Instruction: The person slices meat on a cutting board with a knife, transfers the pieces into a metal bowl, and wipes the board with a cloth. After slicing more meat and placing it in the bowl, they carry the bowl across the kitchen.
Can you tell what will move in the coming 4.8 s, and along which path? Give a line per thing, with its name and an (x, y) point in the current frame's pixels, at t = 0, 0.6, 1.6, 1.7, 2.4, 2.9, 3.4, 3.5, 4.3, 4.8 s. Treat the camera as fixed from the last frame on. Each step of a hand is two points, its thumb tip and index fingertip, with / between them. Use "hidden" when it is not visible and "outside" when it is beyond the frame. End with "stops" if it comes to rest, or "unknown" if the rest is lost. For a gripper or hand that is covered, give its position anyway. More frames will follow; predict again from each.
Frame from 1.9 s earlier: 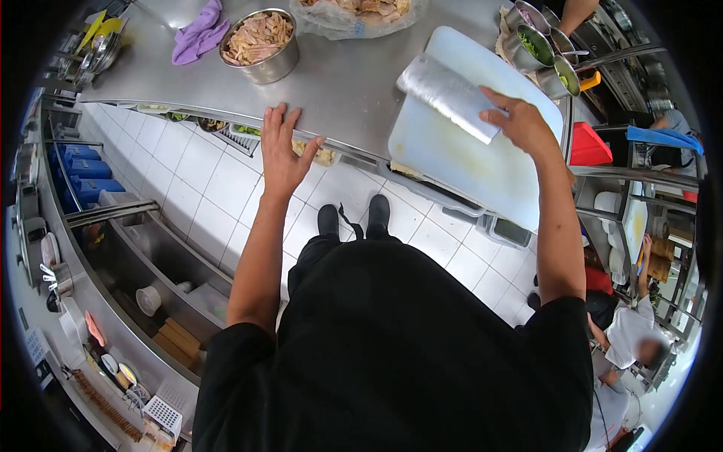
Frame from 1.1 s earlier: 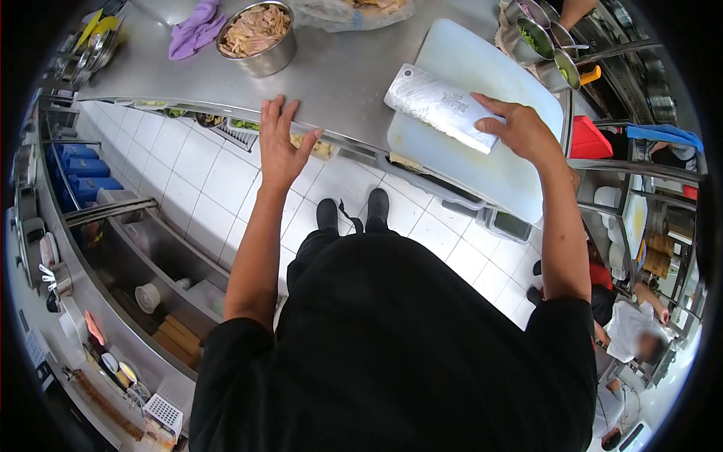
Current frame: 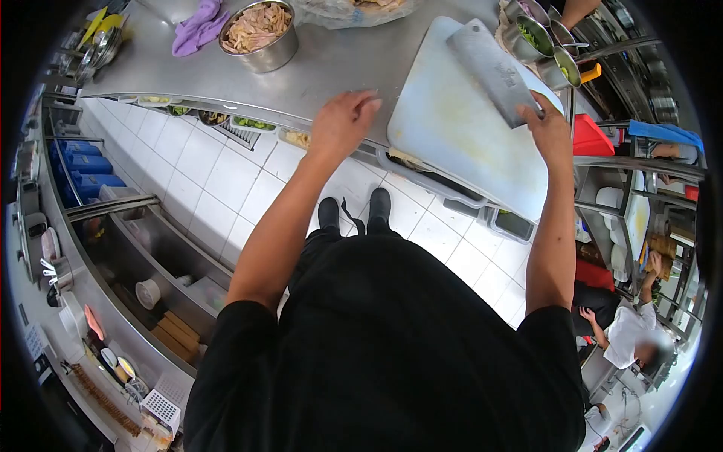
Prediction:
cleaver with wooden handle: (504, 85) (500, 101) (508, 114) stops
purple cloth: (199, 28) (199, 28) (199, 28) (199, 28) (199, 28) (206, 27) (312, 74) (345, 83) (422, 120) (219, 109)
left hand: (379, 108)/(372, 100) (407, 79)/(397, 77) (368, 168)/(390, 130) (354, 224)/(379, 198) (257, 237)/(250, 225) (203, 23)/(192, 4) (298, 105)/(314, 75) (322, 126)/(343, 107) (398, 133)/(423, 133) (192, 70)/(209, 81)
right hand: (521, 106)/(531, 94) (502, 131)/(503, 113) (436, 219)/(445, 207) (429, 241)/(438, 231) (333, 328)/(337, 323) (332, 293)/(334, 291) (310, 297)/(316, 294) (307, 300)/(314, 297) (296, 315)/(302, 312) (313, 319)/(318, 315)

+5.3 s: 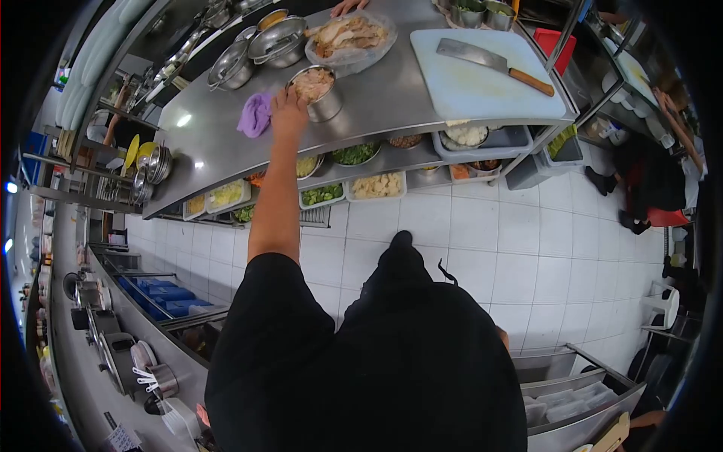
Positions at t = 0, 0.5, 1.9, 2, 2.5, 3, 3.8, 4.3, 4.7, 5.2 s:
metal bowl of sliced meat: (315, 92) (313, 90) (397, 82) (389, 92) (305, 201) (251, 258) (207, 272) (201, 263) (198, 235) (190, 232)
left hand: (302, 96)/(291, 85) (291, 81)/(287, 82) (417, 99)/(395, 91) (406, 113)/(388, 109) (316, 221)/(303, 222) (261, 277)/(250, 280) (209, 289)/(200, 289) (201, 283)/(192, 282) (203, 255)/(192, 255) (196, 247)/(189, 251)
right hand: (487, 329)/(490, 321) (493, 271)/(494, 268) (526, 114)/(523, 108) (528, 107)/(525, 101) (409, 138)/(403, 128) (395, 116)/(391, 110) (314, 123)/(316, 110) (320, 123)/(322, 111) (338, 97)/(339, 93) (326, 80)/(335, 75)

